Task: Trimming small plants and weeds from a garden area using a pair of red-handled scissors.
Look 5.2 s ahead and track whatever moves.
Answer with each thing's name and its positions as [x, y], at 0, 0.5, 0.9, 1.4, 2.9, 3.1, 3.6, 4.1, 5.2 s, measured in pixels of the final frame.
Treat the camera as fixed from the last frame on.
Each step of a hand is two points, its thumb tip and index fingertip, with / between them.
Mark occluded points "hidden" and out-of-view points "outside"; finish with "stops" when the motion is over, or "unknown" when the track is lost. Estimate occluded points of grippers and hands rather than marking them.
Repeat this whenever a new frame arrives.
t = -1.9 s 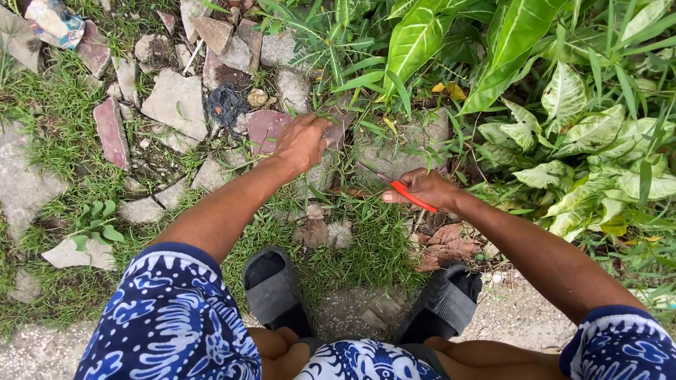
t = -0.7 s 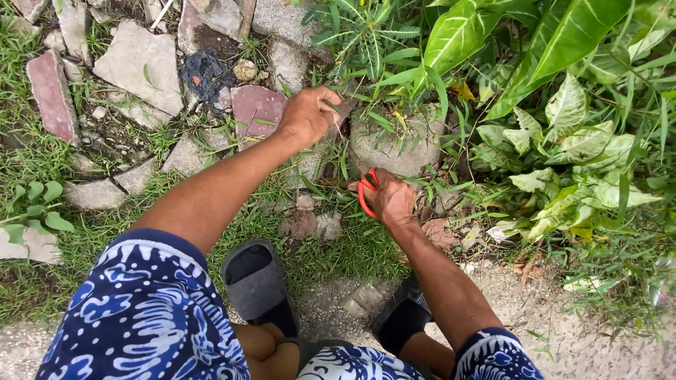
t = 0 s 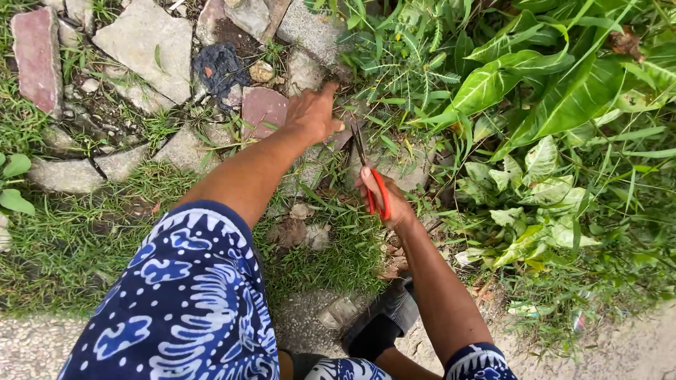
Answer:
red-handled scissors: [369, 172] [366, 161] [358, 148] [362, 180] [489, 196] [472, 208] [443, 205] [486, 205] [488, 174]
thin grass stem with narrow leaves: hidden hidden hidden hidden [416, 192] [399, 184] [392, 189] hidden hidden
left hand: [342, 128]/[332, 87] [334, 115]/[334, 89] [333, 124]/[329, 94] [313, 105]/[308, 83] [421, 186]/[419, 181] [410, 176]/[406, 172] [400, 187]/[396, 183] [384, 178]/[378, 163] [442, 145]/[441, 138]
right hand: [365, 168]/[357, 186] [364, 154]/[357, 177] [350, 146]/[355, 170] [353, 187]/[357, 195] [499, 207]/[462, 202] [482, 220]/[448, 212] [445, 215]/[424, 214] [493, 210]/[465, 221] [492, 179]/[466, 193]

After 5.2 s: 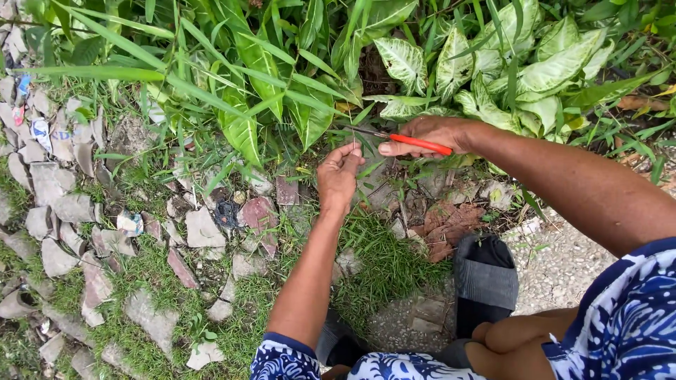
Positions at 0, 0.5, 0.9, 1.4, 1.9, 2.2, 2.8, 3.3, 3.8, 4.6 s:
red-handled scissors: [399, 138] [398, 145] [408, 146] [404, 159] [381, 169] [387, 156] [395, 161] [394, 150] [383, 147] [378, 148]
left hand: [357, 152]/[357, 144] [359, 163]/[360, 155] [348, 183]/[345, 182] [322, 163]/[305, 168] [330, 183]/[329, 177] [333, 165]/[335, 168] [340, 172]/[338, 167] [329, 154]/[328, 154] [350, 157]/[334, 157] [330, 172]/[331, 163]
right hand: [384, 152]/[417, 160] [383, 155]/[408, 164] [395, 149]/[412, 169] [390, 166]/[411, 180] [363, 178]/[394, 187] [370, 161]/[396, 176] [378, 164]/[404, 181] [374, 155]/[400, 171] [365, 156]/[392, 169] [360, 157]/[384, 169]

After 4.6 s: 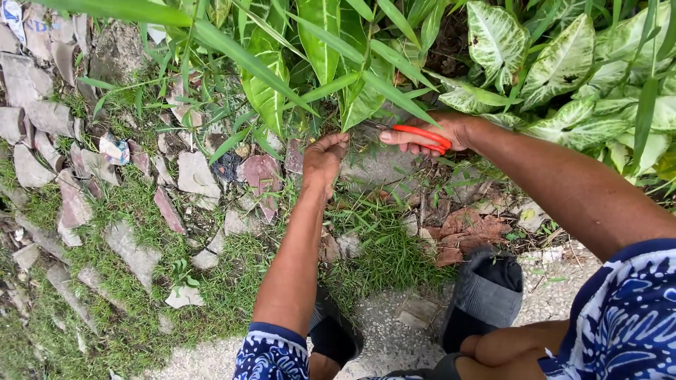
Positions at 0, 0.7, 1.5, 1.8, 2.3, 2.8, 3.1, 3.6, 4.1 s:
red-handled scissors: [406, 131] [394, 133] [413, 131] [413, 134] [394, 172] [384, 179] [404, 155] [410, 143] [401, 150]
left hand: [345, 144]/[347, 133] [343, 150]/[346, 141] [371, 142]/[379, 147] [362, 146]/[366, 146] [338, 196]/[340, 195] [345, 203]/[345, 199] [326, 186]/[323, 178] [345, 129]/[340, 133] [323, 155]/[322, 155]
right hand: [384, 138]/[405, 154] [372, 143]/[399, 146] [394, 137]/[409, 146] [396, 143]/[412, 153] [381, 189]/[405, 188] [374, 196]/[404, 188] [394, 165]/[413, 178] [391, 149]/[413, 163] [386, 160]/[411, 168]

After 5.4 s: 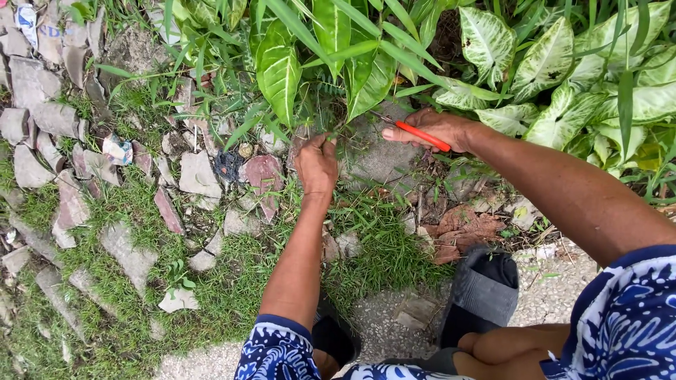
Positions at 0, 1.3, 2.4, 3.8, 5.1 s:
red-handled scissors: [408, 129] [398, 172] [427, 132] [406, 137] [387, 145]
left hand: [328, 140]/[327, 135] [344, 207]/[344, 197] [362, 102]/[359, 96] [351, 150]/[355, 143] [292, 95]/[296, 95]
right hand: [386, 133]/[409, 146] [386, 192]/[407, 183] [405, 135]/[419, 151] [379, 139]/[400, 154] [365, 145]/[381, 159]

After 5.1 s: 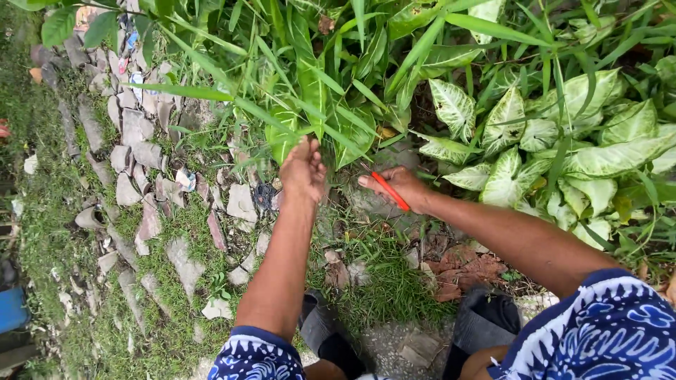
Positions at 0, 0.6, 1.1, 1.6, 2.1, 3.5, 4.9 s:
red-handled scissors: [382, 183] [406, 194] [381, 178] [382, 177] [408, 185] [382, 165] [418, 182]
left hand: [304, 139]/[308, 139] [331, 196]/[334, 189] [350, 196]/[357, 196] [351, 213]/[358, 214] [341, 213]/[341, 217] [352, 184]/[357, 178] [342, 199]/[350, 196]
right hand: [362, 182]/[379, 195] [388, 200]/[408, 212] [353, 173]/[384, 190] [358, 177]/[388, 189] [391, 193]/[417, 203] [357, 176]/[391, 179] [402, 192]/[425, 199]

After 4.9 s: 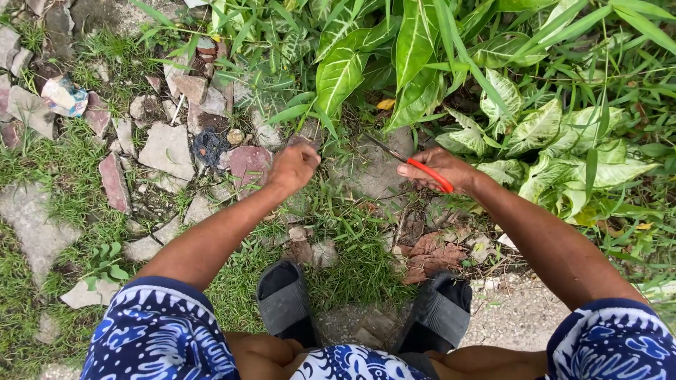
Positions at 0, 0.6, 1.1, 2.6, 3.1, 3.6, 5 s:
red-handled scissors: [413, 164] [392, 152] [385, 146] [377, 154] [395, 160] [441, 167] [392, 174]
left hand: [313, 168]/[320, 166] [336, 158]/[331, 150] [346, 168]/[346, 172] [338, 149]/[341, 148] [323, 151]/[324, 152] [354, 133]/[354, 145] [342, 179]/[344, 172]
right hand: [401, 170]/[410, 180] [377, 153]/[388, 168] [364, 152]/[381, 159] [351, 156]/[376, 154] [379, 165]/[398, 170] [428, 166]/[436, 185] [378, 169]/[392, 193]

